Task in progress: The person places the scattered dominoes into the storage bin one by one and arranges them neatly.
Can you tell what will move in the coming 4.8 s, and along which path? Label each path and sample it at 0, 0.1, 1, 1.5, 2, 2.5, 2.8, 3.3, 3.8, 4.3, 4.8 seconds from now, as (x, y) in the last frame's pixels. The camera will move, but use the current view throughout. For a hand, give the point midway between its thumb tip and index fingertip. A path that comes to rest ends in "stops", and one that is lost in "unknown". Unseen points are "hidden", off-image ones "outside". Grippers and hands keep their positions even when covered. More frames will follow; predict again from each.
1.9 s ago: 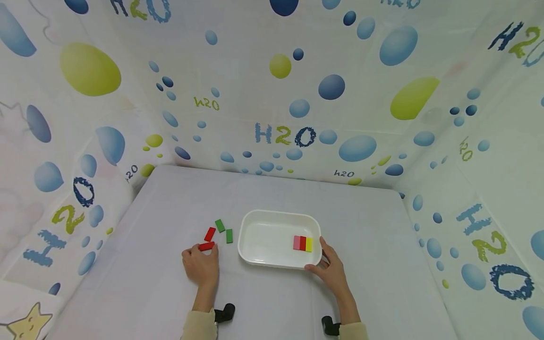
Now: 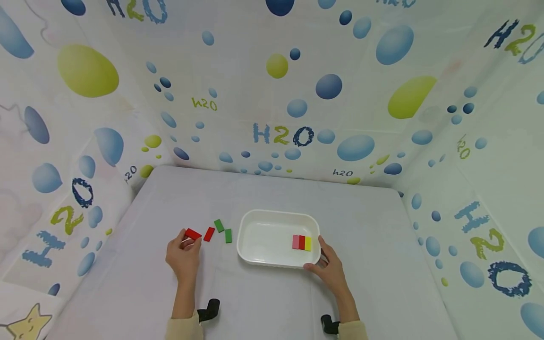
red domino: (193, 234) (195, 231) (242, 214) (270, 218) (283, 227) (287, 236) (289, 238) stops
left hand: (184, 233) (186, 230) (234, 213) (262, 217) (277, 227) (280, 234) (282, 235) (282, 238) (283, 241) (281, 242) (272, 222)

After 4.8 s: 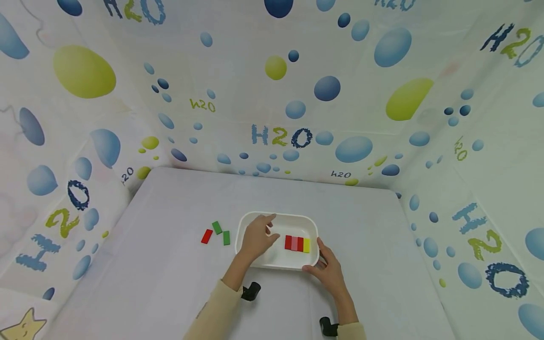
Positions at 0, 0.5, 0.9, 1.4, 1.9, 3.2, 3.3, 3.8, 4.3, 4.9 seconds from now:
red domino: (207, 236) (207, 236) (207, 236) (207, 236) (207, 236) (206, 237) (206, 238) (205, 238) (209, 228) (244, 218)
left hand: (270, 224) (222, 211) (200, 221) (199, 235) (198, 236) (200, 239) (199, 239) (198, 239) (202, 228) (237, 218)

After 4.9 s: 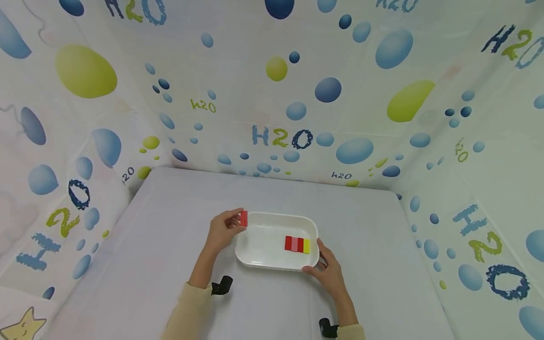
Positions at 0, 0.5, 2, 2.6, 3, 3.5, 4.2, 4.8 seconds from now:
red domino: (244, 218) (271, 226) (282, 241) stops
left hand: (237, 218) (265, 225) (274, 240) (274, 237) (265, 220) (212, 207) (197, 227) (207, 227)

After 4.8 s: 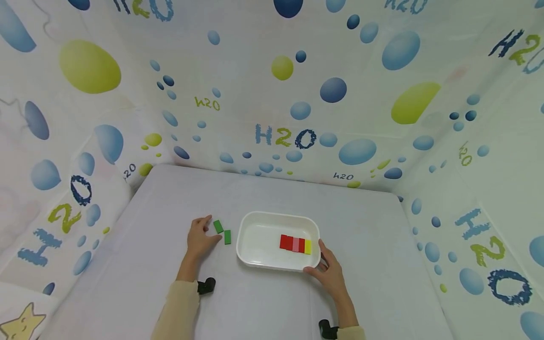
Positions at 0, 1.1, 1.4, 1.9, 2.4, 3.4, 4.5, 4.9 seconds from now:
green domino: (218, 227) (214, 224) (213, 224) (212, 225) (218, 212) (272, 228) (277, 239) (278, 241)
left hand: (209, 226) (206, 225) (206, 225) (204, 224) (211, 212) (265, 228) (269, 238) (270, 239)

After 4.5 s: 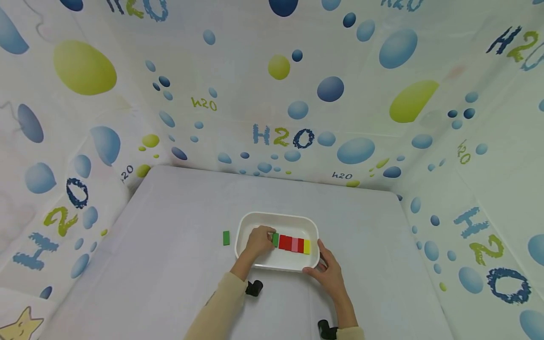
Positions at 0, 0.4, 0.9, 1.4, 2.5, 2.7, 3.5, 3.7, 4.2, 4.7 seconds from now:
green domino: (226, 238) (226, 238) (226, 238) (226, 238) (226, 238) (226, 238) (226, 237) (224, 235) (222, 234) (218, 226)
left hand: (268, 239) (268, 240) (268, 237) (242, 213) (213, 235) (215, 236) (218, 237) (217, 235) (215, 232) (212, 226)

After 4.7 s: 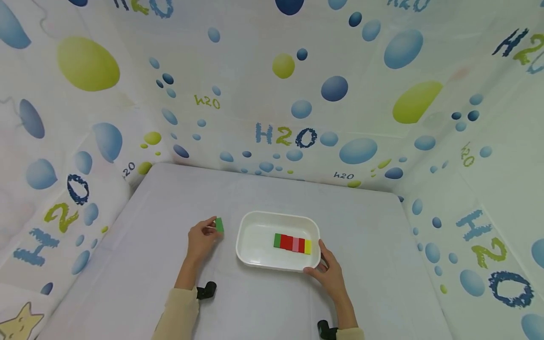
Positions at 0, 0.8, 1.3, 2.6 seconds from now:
green domino: (219, 225) (259, 218) (268, 229) (272, 239)
left hand: (213, 225) (252, 217) (261, 229) (264, 238)

